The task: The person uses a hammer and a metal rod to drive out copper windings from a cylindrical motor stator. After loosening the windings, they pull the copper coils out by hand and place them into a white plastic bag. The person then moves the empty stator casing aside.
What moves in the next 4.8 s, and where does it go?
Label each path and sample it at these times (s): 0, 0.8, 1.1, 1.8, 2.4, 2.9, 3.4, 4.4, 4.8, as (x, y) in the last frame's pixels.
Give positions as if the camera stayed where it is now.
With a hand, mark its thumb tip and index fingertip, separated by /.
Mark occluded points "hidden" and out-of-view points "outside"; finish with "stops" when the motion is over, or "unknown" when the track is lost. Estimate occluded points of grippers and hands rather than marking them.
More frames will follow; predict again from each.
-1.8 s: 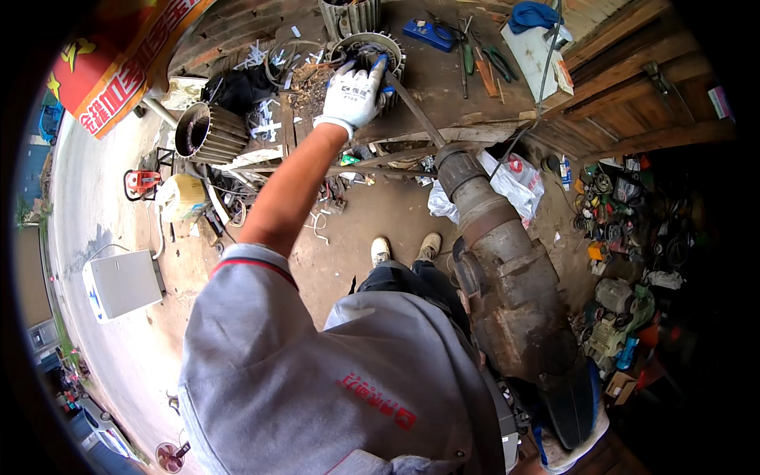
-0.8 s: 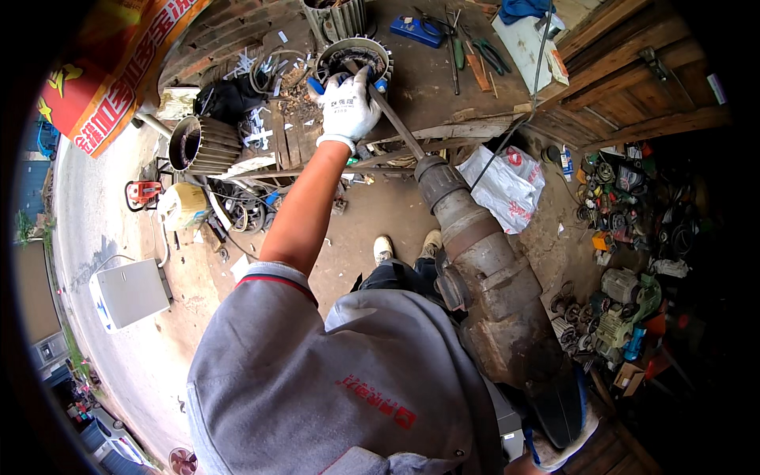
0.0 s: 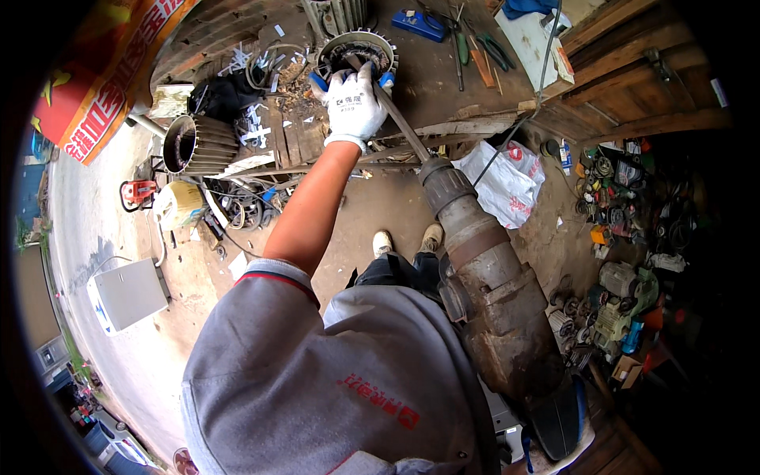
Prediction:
electric demolition hammer with chisel: (492, 287) (492, 288) (494, 289) (496, 276) (490, 276) (489, 276) (493, 271) (522, 285) (510, 284)
right hand: (533, 429)/(571, 385) (531, 422)/(565, 385) (532, 423)/(563, 387) (537, 409)/(564, 378) (535, 399)/(558, 371) (533, 415)/(572, 361) (541, 410)/(579, 361) (560, 419)/(579, 400) (546, 423)/(582, 395)

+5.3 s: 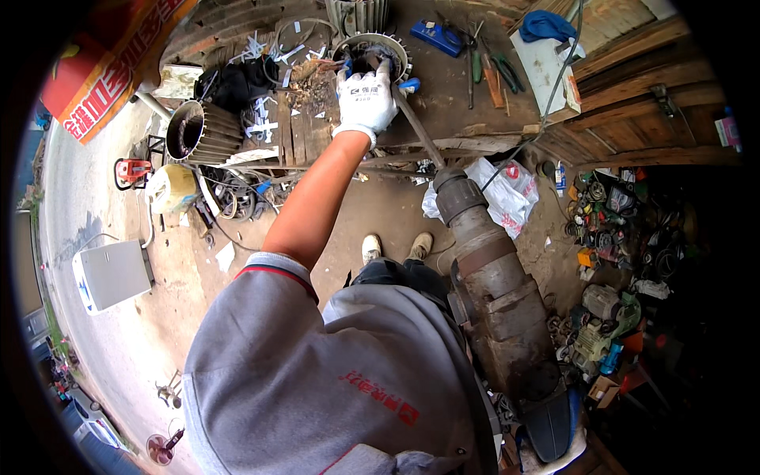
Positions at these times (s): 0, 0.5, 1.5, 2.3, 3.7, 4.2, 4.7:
electric demolition hammer with chisel: (499, 294) (495, 282) (500, 281) (518, 276) (522, 269) hidden hidden
left hand: (392, 86)/(383, 63) (396, 84)/(383, 64) (396, 93)/(387, 62) (410, 75)/(392, 62) (401, 83)/(383, 72) (403, 76)/(385, 70) (399, 72)/(382, 66)
right hand: (516, 440)/(556, 415) (528, 426)/(565, 401) (530, 414)/(567, 386) (547, 411)/(580, 382) (564, 391)/(601, 349) unknown

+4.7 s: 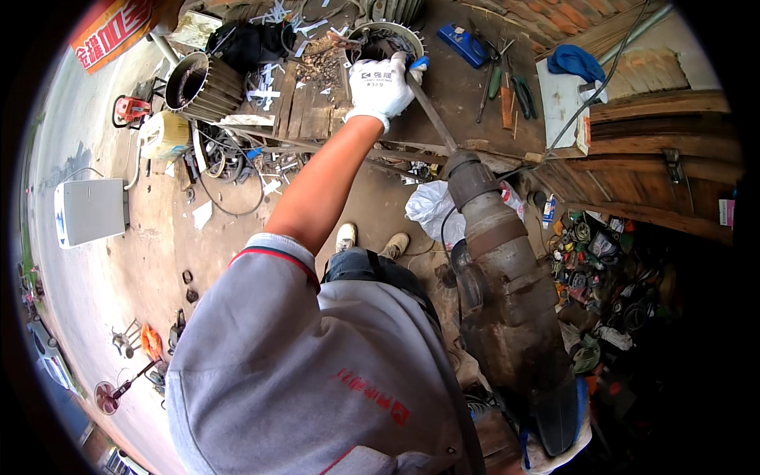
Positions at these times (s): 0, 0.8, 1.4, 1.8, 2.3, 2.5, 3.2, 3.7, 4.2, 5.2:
electric demolition hammer with chisel: hidden hidden (488, 298) (492, 300) (491, 292) (489, 291) (487, 294) (489, 294) (493, 315) (501, 289)
finned motor stator with copper windings: (385, 57) (374, 63) (375, 64) (377, 62) (376, 62) (375, 60) (367, 63) stops
left hand: (416, 72)/(400, 62) (407, 83)/(396, 62) (411, 79)/(396, 65) (413, 78)/(397, 66) (409, 77)/(397, 66) (407, 76)/(393, 65) (408, 90)/(387, 55) (413, 76)/(399, 62) (415, 82)/(394, 63) (407, 74)/(391, 64)

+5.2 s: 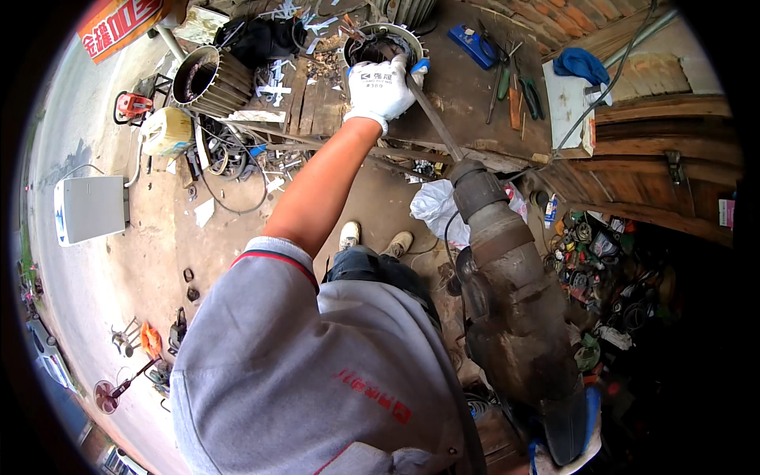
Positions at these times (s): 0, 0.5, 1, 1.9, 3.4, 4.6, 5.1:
electric demolition hammer with chisel: (513, 283) (519, 279) (512, 277) (497, 298) (502, 276) (502, 297) (504, 285)
finned motor stator with copper windings: (384, 58) (383, 58) (379, 58) (374, 59) (371, 59) (371, 57) (365, 57)
left hand: (421, 70)/(404, 59) (418, 67)/(401, 59) (417, 77)/(396, 52) (410, 80)/(395, 62) (408, 70)/(391, 59) (413, 77)/(397, 64) (406, 72)/(387, 58)
right hand: (557, 409)/(566, 396) (554, 397)/(566, 386) (549, 392)/(576, 376) (523, 418)/(560, 397) (532, 408)/(571, 368) (540, 417)/(551, 402) (547, 412)/(553, 402)

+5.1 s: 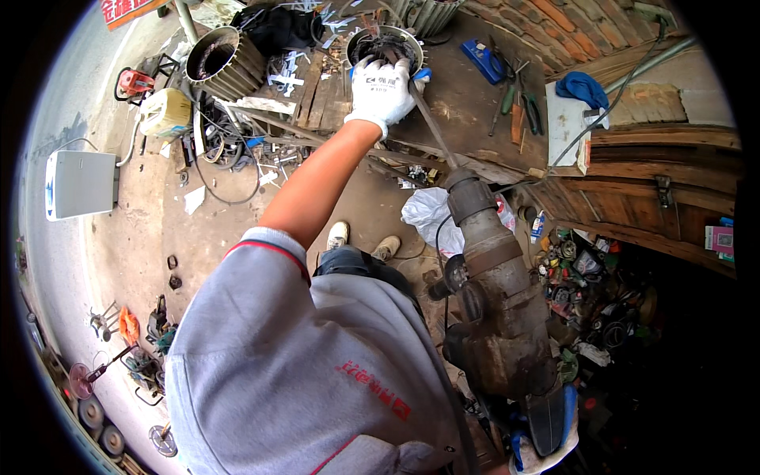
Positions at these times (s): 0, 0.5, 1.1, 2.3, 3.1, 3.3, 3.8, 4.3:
electric demolition hammer with chisel: (501, 290) (506, 279) (503, 276) hidden (503, 271) (502, 272) (490, 268) (494, 287)
right hand: (540, 412)/(545, 403) (561, 395)/(560, 398) (538, 413)/(553, 396) unknown

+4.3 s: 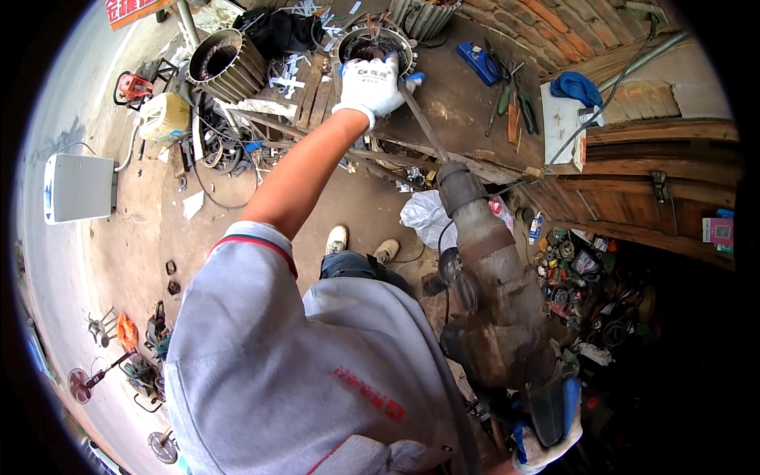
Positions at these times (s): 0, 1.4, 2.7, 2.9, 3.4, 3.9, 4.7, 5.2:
electric demolition hammer with chisel: (495, 280) (505, 266) (505, 264) (502, 264) (496, 272) (500, 263) (499, 253) (496, 258)
finned motor stator with copper windings: (373, 61) (371, 60) (367, 56) (363, 57) (363, 58) (364, 58) (364, 54) (355, 55)
left hand: (412, 80)/(392, 57) (410, 79)/(390, 62) (395, 91)/(388, 50) (409, 81)/(385, 48) (401, 73)/(385, 62) (403, 67)/(385, 60) (402, 65)/(386, 55) (394, 78)/(380, 46)
right hand: (528, 417)/(579, 378) (540, 393)/(574, 365) (541, 404)/(588, 362) (541, 408)/(569, 373) (538, 408)/(582, 364) (538, 394)/(578, 355) (541, 396)/(582, 348) (543, 400)/(581, 359)

